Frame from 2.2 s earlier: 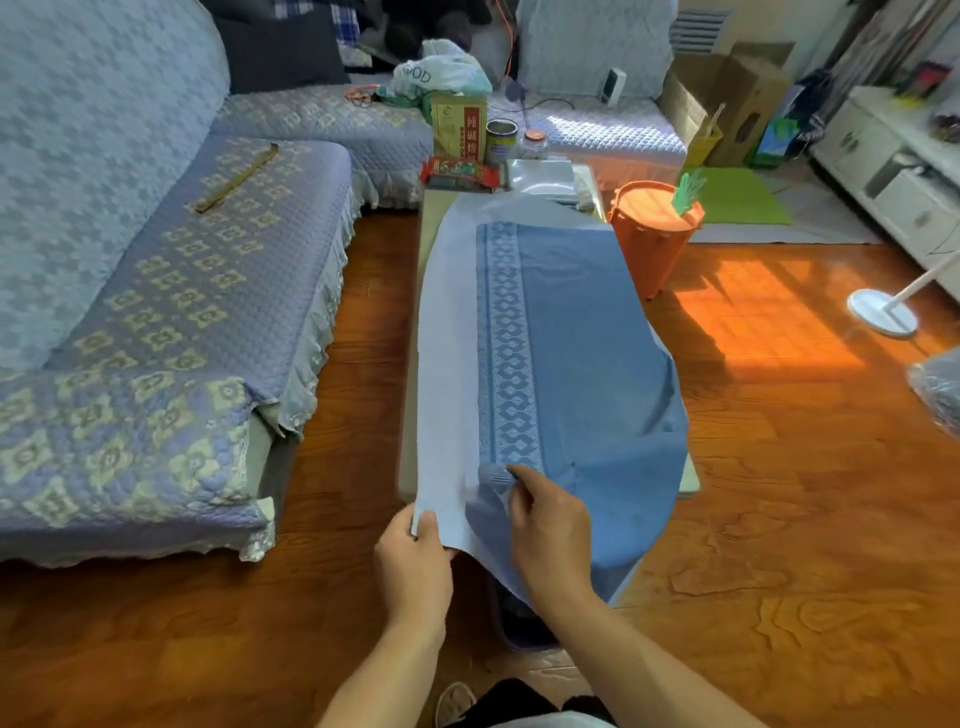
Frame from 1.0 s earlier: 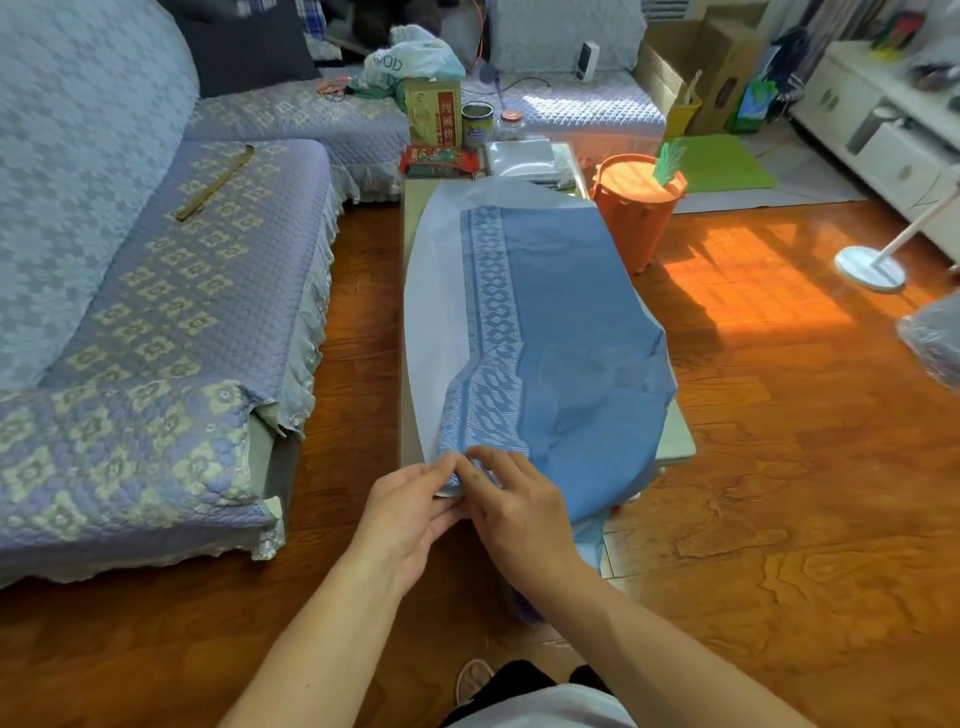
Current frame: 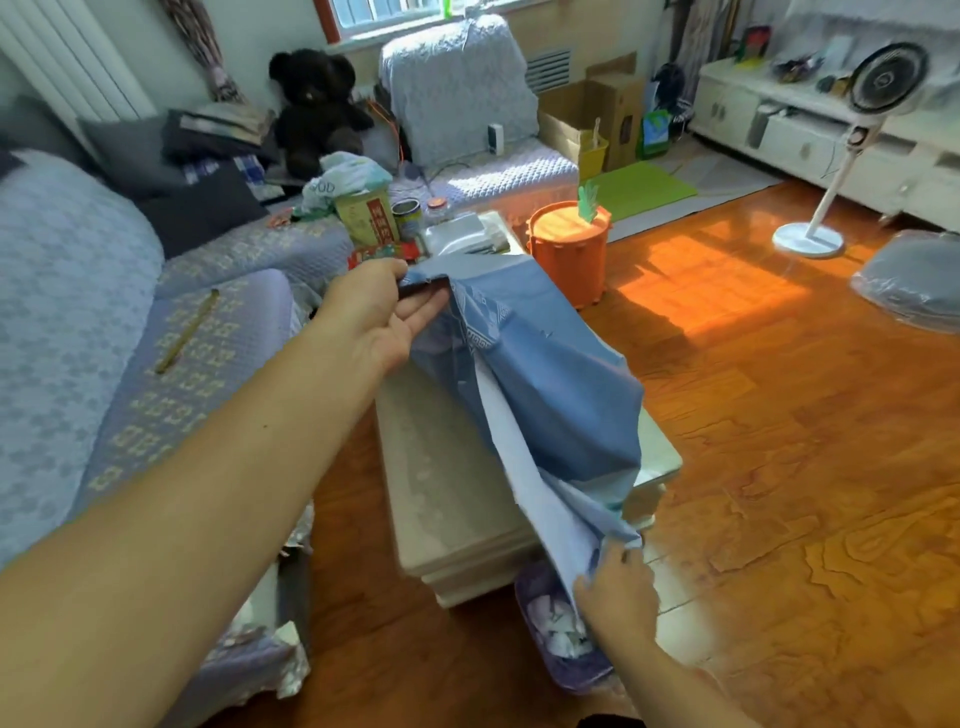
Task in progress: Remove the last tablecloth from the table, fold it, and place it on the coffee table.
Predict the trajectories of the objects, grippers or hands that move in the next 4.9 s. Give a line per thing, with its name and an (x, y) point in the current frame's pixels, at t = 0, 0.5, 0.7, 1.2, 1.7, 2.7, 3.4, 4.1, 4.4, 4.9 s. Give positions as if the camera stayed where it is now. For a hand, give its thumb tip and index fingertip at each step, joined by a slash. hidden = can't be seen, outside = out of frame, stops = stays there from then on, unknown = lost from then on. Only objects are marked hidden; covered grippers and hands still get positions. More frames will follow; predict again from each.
blue patterned tablecloth: (540, 383) (524, 381) (524, 382) (511, 423) (520, 494) (337, 104) (571, 454) (562, 454) (567, 386) (540, 377)
left hand: (408, 271)/(416, 264) (379, 268)/(387, 264) (376, 259)/(385, 254) (301, 440)/(304, 434) (281, 723)/(274, 708) outside (463, 634)/(471, 616) (525, 664)/(504, 644) (567, 500)/(578, 468) (626, 386)/(635, 400)
right hand: (584, 573)/(611, 544) (542, 528)/(589, 511) (571, 535)/(584, 530) (794, 569)/(791, 582) (833, 671)/(840, 653) outside (771, 480)/(769, 479) (683, 390)/(678, 394) (654, 328)/(659, 335) (566, 316)/(565, 316)

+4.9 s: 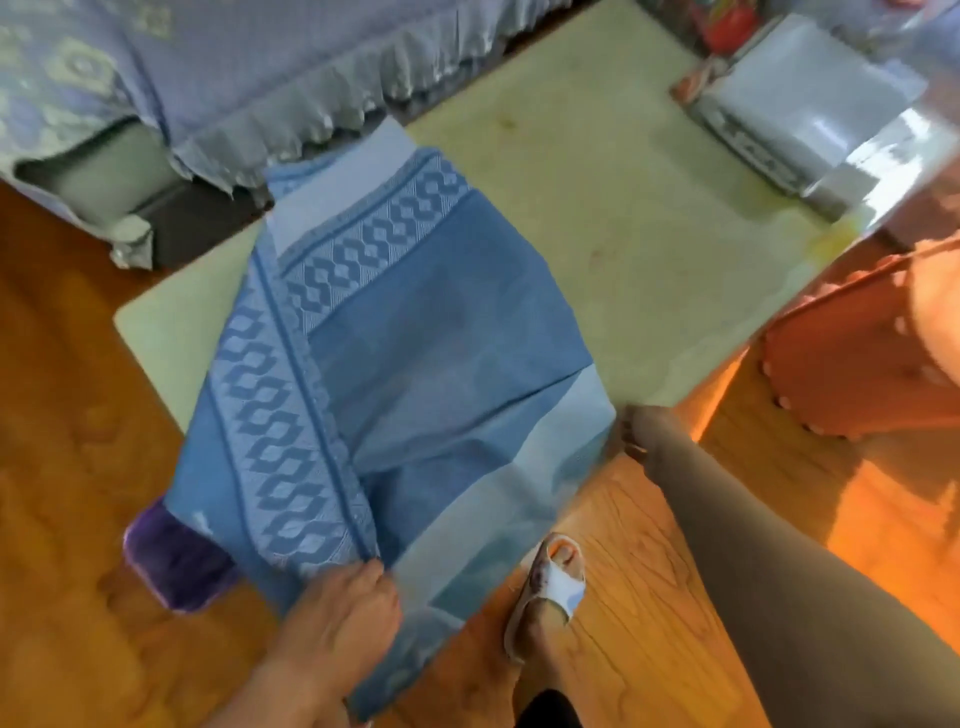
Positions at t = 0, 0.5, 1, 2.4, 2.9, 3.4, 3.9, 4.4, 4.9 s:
blue patterned tablecloth: (398, 413) (305, 353) (241, 401) (550, 273) (526, 284) (513, 281) (524, 240) (526, 208) (522, 199)
left hand: (386, 608)/(361, 630) (384, 534)/(384, 564) (234, 577)/(257, 629) (498, 444)/(461, 479) (479, 443)/(478, 440) (471, 437)/(468, 442) (394, 236)/(388, 249) (381, 196)/(377, 199) (385, 159)/(344, 157)
right hand: (618, 413)/(614, 412) (329, 487)/(297, 448) (329, 416)/(313, 456) (710, 232)/(694, 213) (700, 192)/(702, 199) (671, 153)/(664, 150) (565, 70)/(540, 49) (585, 38)/(584, 32) (541, 17)/outside

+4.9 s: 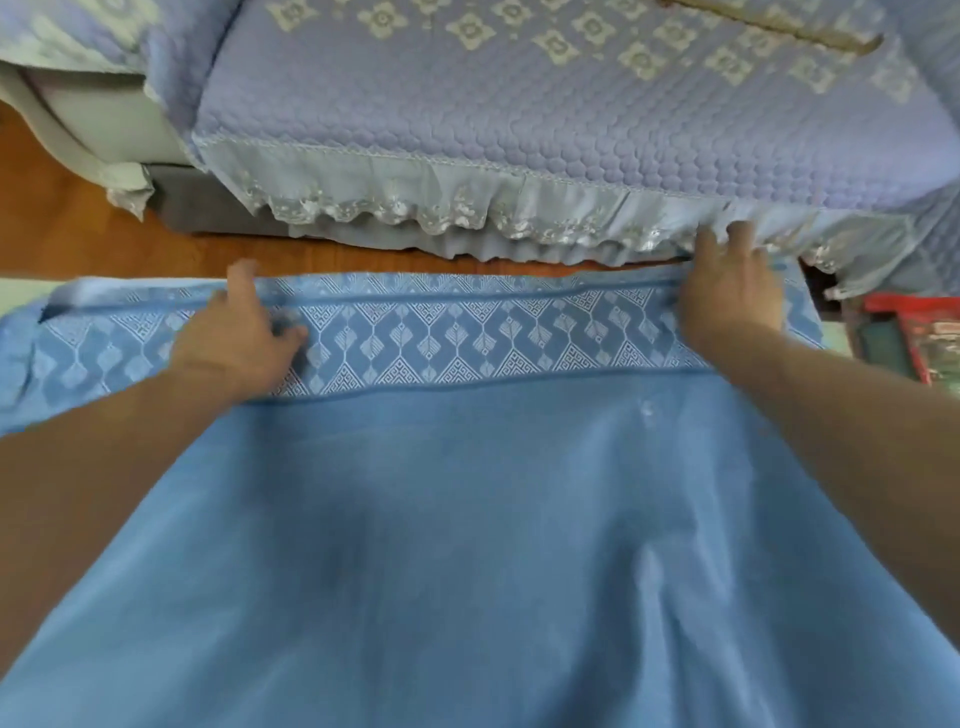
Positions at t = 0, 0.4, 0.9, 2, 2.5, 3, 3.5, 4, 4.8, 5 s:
blue patterned tablecloth: (450, 525) (465, 535) (432, 581) outside outside outside (527, 719) (487, 718) outside outside
left hand: (303, 327)/(255, 287) (418, 509)/(396, 454) outside outside outside outside outside outside outside outside
right hand: (685, 294)/(703, 245) (794, 517)/(863, 462) outside outside outside outside outside outside outside outside

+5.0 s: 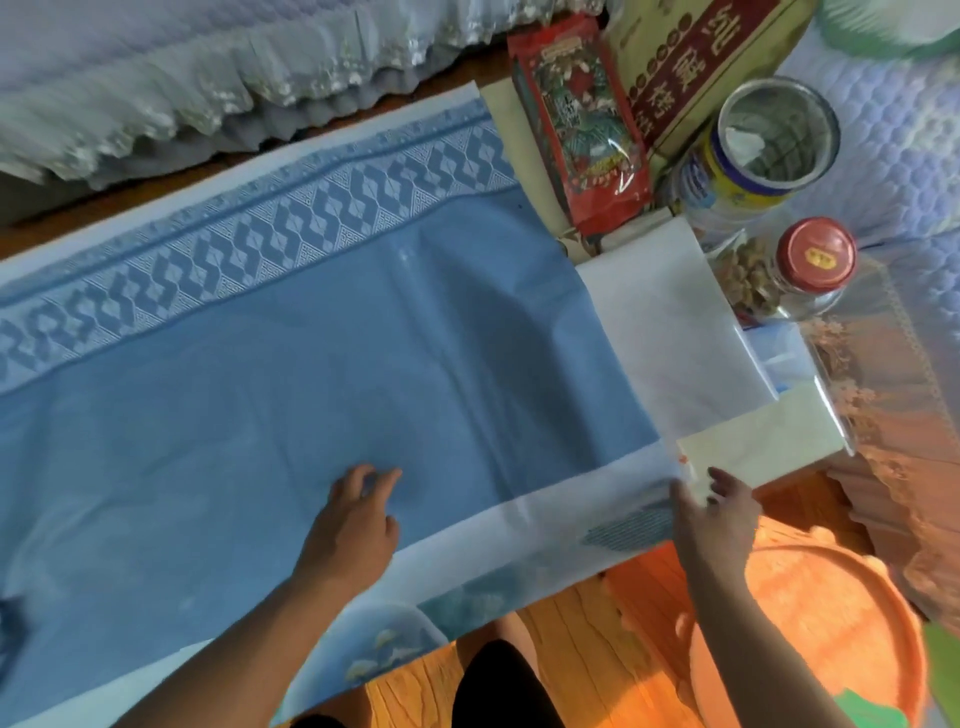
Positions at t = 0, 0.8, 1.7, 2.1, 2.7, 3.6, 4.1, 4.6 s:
blue patterned tablecloth: (278, 420) (308, 362) (303, 358) (298, 350) (310, 339) (267, 401) (159, 486) outside
left hand: (387, 516)/(392, 470) (269, 308)/(222, 282) (267, 304)/(211, 279) (269, 308)/(212, 280) (262, 303)/(211, 276) (268, 378)/(244, 348) outside outside
right hand: (676, 481)/(703, 473) (379, 264)/(393, 212) (462, 145)/(505, 137) (415, 152)/(432, 113) (366, 201)/(385, 154) (346, 319)/(344, 272) (148, 502)/(164, 485) outside

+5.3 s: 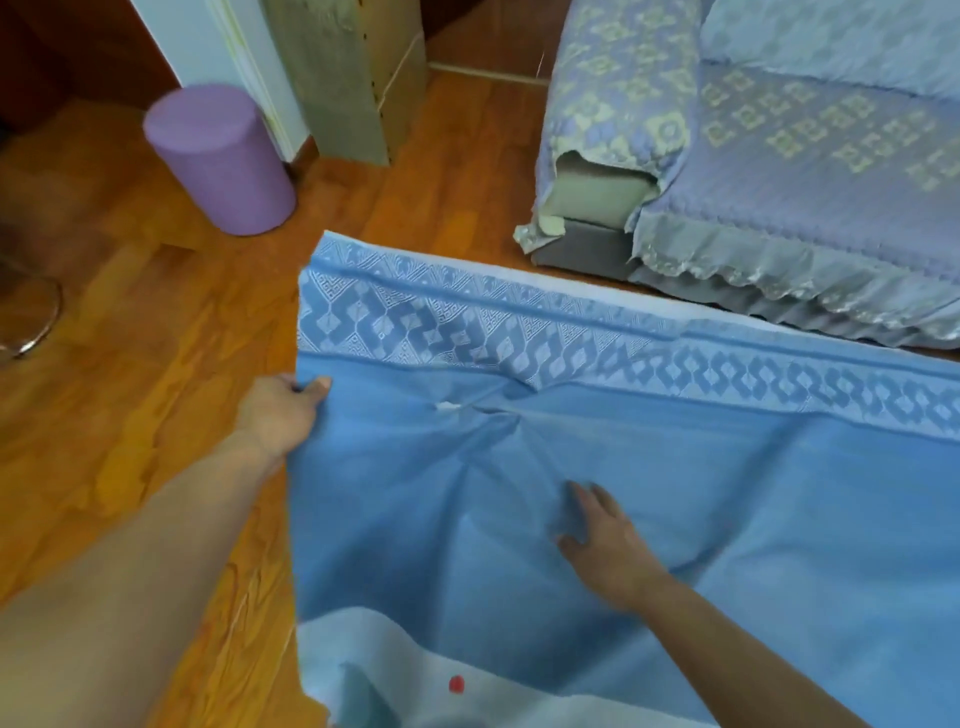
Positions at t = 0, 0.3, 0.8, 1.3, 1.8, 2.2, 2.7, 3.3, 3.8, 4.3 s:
blue patterned tablecloth: (630, 503) (553, 498) (559, 476) (556, 472) (555, 468) (546, 480) (540, 502) (520, 578) (448, 514) (443, 464)
left hand: (324, 377)/(315, 402) (333, 365)/(330, 391) (344, 367)/(363, 374) (340, 387)/(345, 396) (352, 409)/(362, 409) (346, 458)/(355, 477) (289, 473)/(291, 465) (262, 486)/(282, 482) (331, 369)/(359, 388) (351, 302)/(373, 287)
right hand: (558, 537)/(571, 483) (474, 338)/(498, 301) (525, 430)/(566, 418) (524, 387)/(561, 363) (528, 386)/(562, 357) (468, 512)/(496, 471) outside (262, 690)/(293, 694) (182, 721)/(203, 689) (106, 723)/outside

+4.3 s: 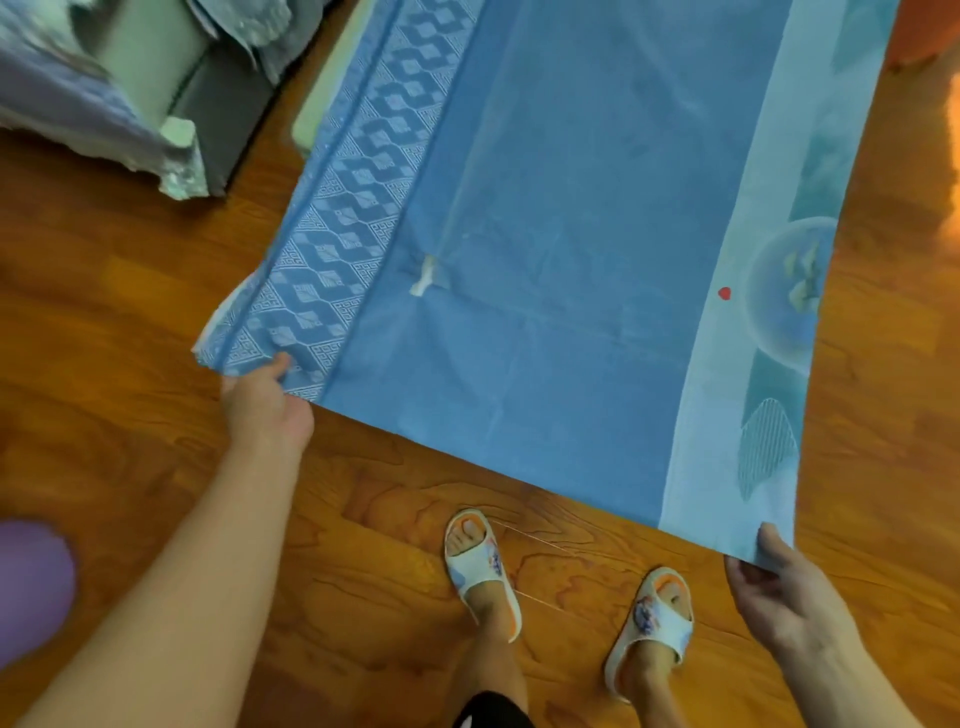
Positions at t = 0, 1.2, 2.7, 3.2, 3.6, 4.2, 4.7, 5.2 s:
blue patterned tablecloth: (562, 225) (603, 203) (584, 233) (637, 112) (673, 101) (632, 123) (647, 151) outside
left hand: (295, 354)/(273, 326) (345, 324)/(353, 313) (246, 398)/(241, 404) (186, 393)/(196, 390) (120, 384)/(140, 385) (56, 413)/(61, 409) outside outside
right hand: (786, 528)/(759, 496) (819, 504)/(813, 505) (792, 587)/(776, 580) (916, 603)/(904, 614) outside outside outside outside

